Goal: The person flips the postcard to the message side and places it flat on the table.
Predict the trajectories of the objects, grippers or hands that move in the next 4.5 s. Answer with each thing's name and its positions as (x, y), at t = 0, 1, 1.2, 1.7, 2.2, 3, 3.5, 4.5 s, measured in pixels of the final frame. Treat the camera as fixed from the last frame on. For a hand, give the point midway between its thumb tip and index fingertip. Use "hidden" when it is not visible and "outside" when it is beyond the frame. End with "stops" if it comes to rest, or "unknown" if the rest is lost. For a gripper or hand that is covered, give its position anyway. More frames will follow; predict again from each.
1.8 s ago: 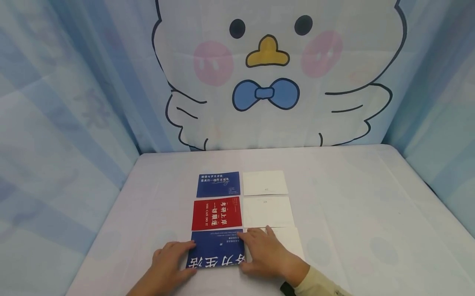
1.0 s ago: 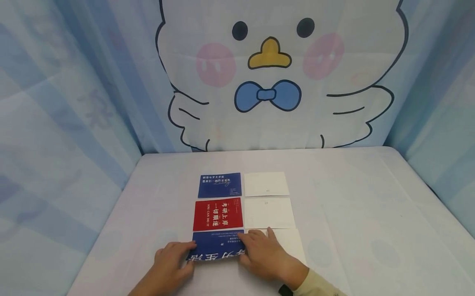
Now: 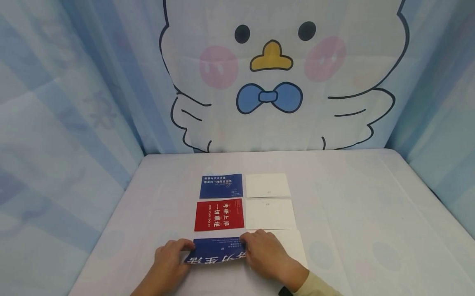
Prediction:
blue postcard with large white characters: (217, 250) (215, 244) (215, 242) (217, 238) (217, 236) (217, 242) (217, 248) (217, 251)
left hand: (195, 255) (191, 244) (191, 242) (189, 238) (190, 234) (194, 245) (194, 248) (195, 252)
right hand: (244, 244) (243, 239) (244, 231) (246, 231) (245, 230) (243, 239) (243, 246) (243, 251)

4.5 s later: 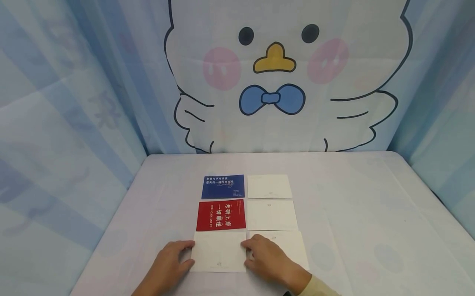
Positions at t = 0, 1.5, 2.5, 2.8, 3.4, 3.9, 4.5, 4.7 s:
left hand: (197, 252) (197, 254) (196, 244) (197, 227) (206, 215) stops
right hand: (244, 251) (243, 253) (241, 243) (243, 227) (238, 217) stops

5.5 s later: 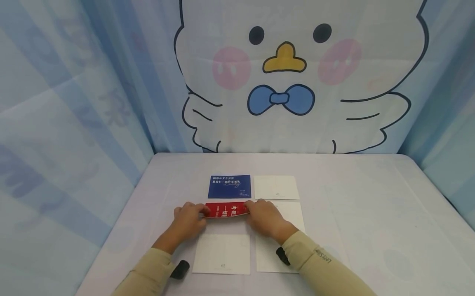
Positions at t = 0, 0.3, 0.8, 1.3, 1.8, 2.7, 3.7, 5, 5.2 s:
left hand: (209, 215) (205, 210) (202, 207) (201, 206) (202, 208) (206, 203) (208, 212) (209, 217) (209, 217)
right hand: (249, 211) (248, 209) (249, 207) (252, 203) (253, 199) (247, 203) (249, 213) stops

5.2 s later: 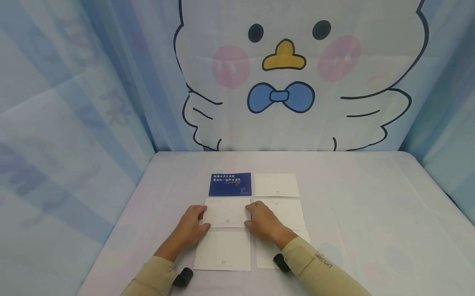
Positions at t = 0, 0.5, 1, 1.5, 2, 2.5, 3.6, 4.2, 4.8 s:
left hand: (209, 215) (209, 214) (209, 215) (209, 216) (210, 215) (211, 200) (218, 185) stops
right hand: (248, 213) (248, 213) (248, 215) (247, 215) (246, 215) (251, 198) (247, 185) stops

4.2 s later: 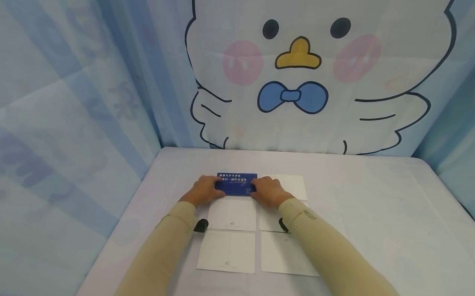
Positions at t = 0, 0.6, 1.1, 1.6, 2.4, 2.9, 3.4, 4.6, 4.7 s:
blue postcard with small white text: (237, 184) (236, 184) (235, 183) (235, 183) (235, 180) (235, 175) (235, 170) (236, 183) (236, 184)
left hand: (225, 186) (225, 187) (224, 187) (219, 184) (216, 177) (212, 172) (214, 166) (223, 183) (223, 184)
right hand: (252, 188) (251, 187) (252, 184) (255, 185) (259, 179) (259, 172) (259, 170) (255, 187) (255, 187)

